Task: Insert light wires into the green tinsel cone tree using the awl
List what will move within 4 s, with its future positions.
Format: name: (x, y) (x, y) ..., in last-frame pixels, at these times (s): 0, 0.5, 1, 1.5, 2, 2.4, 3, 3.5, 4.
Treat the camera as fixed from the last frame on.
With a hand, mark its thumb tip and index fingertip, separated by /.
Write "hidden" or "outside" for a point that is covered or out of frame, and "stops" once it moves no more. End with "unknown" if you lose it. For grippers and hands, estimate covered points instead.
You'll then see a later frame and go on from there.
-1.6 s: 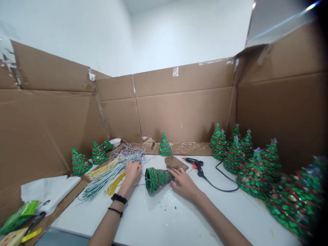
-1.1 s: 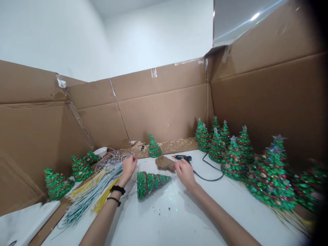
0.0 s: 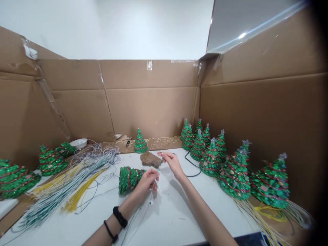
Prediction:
green and white light wire pair: (155, 179) (154, 174) (155, 175) (162, 180) (161, 173) (155, 171) (151, 179) (150, 182) (151, 188)
right hand: (162, 151)/(159, 156) (158, 154)/(153, 160) (161, 153)/(158, 150) (167, 151)/(163, 147) (164, 151)/(164, 149) (162, 153)/(162, 154) (155, 158)/(157, 159) (153, 160)/(156, 165) (153, 160)/(155, 165)

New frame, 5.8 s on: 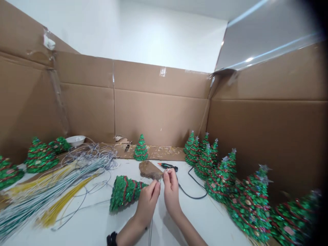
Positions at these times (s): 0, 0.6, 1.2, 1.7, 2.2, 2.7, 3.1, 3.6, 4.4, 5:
green and white light wire pair: (156, 191) (186, 181) (160, 173) (168, 175) (166, 175) (162, 166) (162, 134) (171, 130) (173, 139) (166, 135)
wooden-handled awl: hidden hidden hidden hidden (167, 180) (164, 181) (164, 179) (153, 176) (153, 180) (158, 177)
right hand: (166, 171)/(164, 177) (216, 163)/(211, 164) (159, 170)/(154, 175) (172, 164)/(166, 166) (173, 162)/(167, 160) (173, 162)/(167, 160) (174, 148)/(164, 148) (169, 142)/(157, 141) (173, 142)/(169, 157) (178, 141)/(177, 159)

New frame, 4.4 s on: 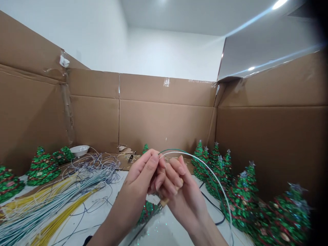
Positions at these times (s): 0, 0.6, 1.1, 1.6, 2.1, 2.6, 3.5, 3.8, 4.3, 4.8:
green and white light wire pair: (182, 152) (173, 147) (168, 140) (169, 142) (169, 145) (172, 149) (179, 158) (179, 158) (178, 159) (184, 173)
wooden-handled awl: (160, 205) (165, 201) (169, 202) (169, 201) (169, 201) (167, 207) (163, 214) (163, 215) (161, 215) (169, 206)
left hand: (161, 153)/(162, 174) (155, 151)/(160, 164) (152, 149)/(158, 156) (151, 148)/(157, 156) (155, 150)/(159, 158) (155, 153)/(156, 174) (159, 159)/(164, 182) (159, 159)/(164, 182) (162, 159)/(166, 181) (172, 171)/(171, 194)
right hand: (182, 156)/(179, 174) (189, 155)/(189, 177) (192, 155)/(194, 176) (196, 155)/(193, 178) (194, 156)/(192, 175) (186, 158)/(181, 162) (188, 162)/(180, 166) (188, 162)/(179, 165) (182, 159)/(179, 169) (173, 175)/(175, 179)

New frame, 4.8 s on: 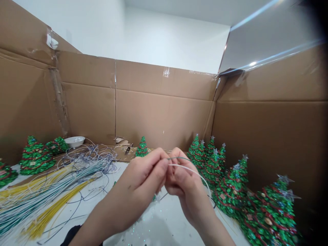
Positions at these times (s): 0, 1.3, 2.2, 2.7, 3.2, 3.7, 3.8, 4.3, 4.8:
green and white light wire pair: (182, 163) (199, 179) (206, 194) (211, 199) (212, 197) (216, 202) (215, 202) (189, 191) (173, 186)
left hand: (170, 161)/(168, 183) (167, 157)/(161, 189) (172, 161)/(169, 187) (173, 164)/(173, 193) (173, 163)/(171, 192) (176, 161)/(171, 189) (172, 160)/(168, 189) (167, 164)/(161, 188) (154, 153)/(150, 178)
right hand: (171, 165)/(172, 169) (180, 159)/(182, 185) (183, 169)/(182, 199) (188, 174)/(181, 203) (187, 172)/(185, 203) (186, 171)/(187, 204) (187, 169)/(187, 204) (160, 206)/(173, 201) (194, 167)/(203, 202)

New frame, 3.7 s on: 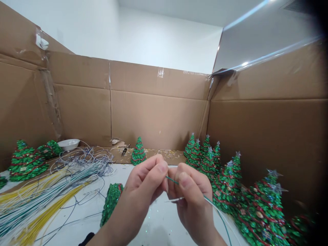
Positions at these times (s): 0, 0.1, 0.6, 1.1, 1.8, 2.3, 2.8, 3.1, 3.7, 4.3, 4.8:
green and white light wire pair: (205, 199) (204, 199) (179, 189) (164, 185) (164, 203) (168, 207) (171, 207) (165, 205) (167, 205) (161, 170) (169, 158)
left hand: (167, 160)/(163, 188) (164, 159)/(160, 189) (157, 163)/(153, 188) (145, 153)/(142, 178) (166, 170)/(157, 197) (165, 172)/(159, 200) (166, 171)/(165, 197) (155, 159)/(154, 179) (158, 158)/(153, 174) (150, 154)/(148, 176) (118, 162)/(118, 178)
right hand: (177, 170)/(178, 202) (177, 168)/(178, 202) (151, 206)/(165, 200) (184, 166)/(194, 199) (170, 170)/(175, 200) (169, 173)/(178, 202) (172, 176)/(171, 202) (159, 175)/(152, 185) (156, 172)/(153, 201) (160, 165)/(159, 183) (174, 160)/(172, 161)

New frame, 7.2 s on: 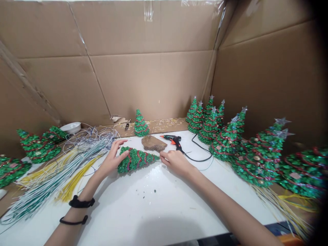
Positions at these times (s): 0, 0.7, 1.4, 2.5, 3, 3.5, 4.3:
green tinsel cone tree: (135, 160) (139, 152) (144, 153) (139, 148) (138, 156) stops
green and white light wire pair: (160, 158) (162, 155) (159, 155) (201, 169) (202, 170) stops
left hand: (127, 149)/(127, 141) (126, 156)/(124, 154) (136, 137)/(126, 147) (133, 151)/(132, 140) (130, 149)/(132, 140) stops
right hand: (161, 157)/(164, 159) (163, 152)/(163, 154) (161, 155)/(162, 158) (162, 153)/(163, 156) (164, 152)/(165, 153) (167, 153)/(166, 155) (164, 154)/(164, 157)

